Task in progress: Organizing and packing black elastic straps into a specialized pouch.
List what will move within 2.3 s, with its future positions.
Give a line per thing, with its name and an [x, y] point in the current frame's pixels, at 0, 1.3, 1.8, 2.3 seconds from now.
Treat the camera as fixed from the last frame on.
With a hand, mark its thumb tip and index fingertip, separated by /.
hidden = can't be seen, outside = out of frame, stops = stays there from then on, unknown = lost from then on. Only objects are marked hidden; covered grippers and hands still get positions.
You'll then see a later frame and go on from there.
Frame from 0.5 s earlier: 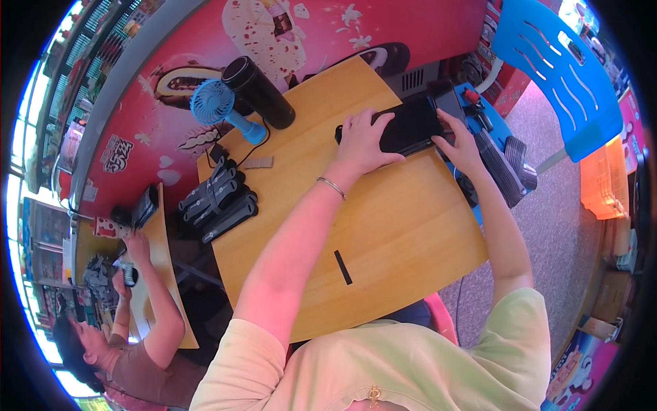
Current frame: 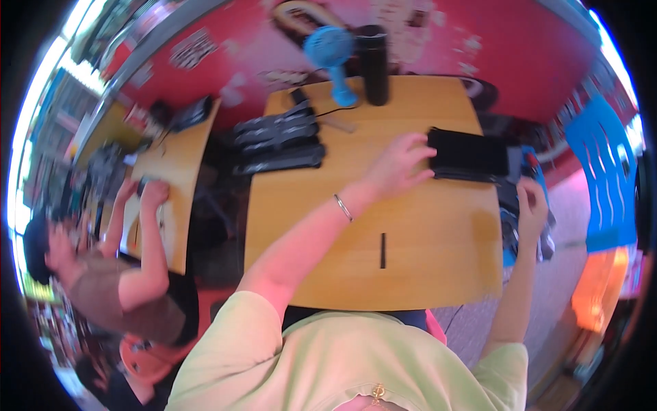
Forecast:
left hand: [427, 172]/[430, 149] [287, 265]/[282, 246] outside unknown
right hand: [521, 184]/[522, 181] [385, 197]/[389, 202] [384, 200]/[388, 203] [436, 180]/[433, 161]

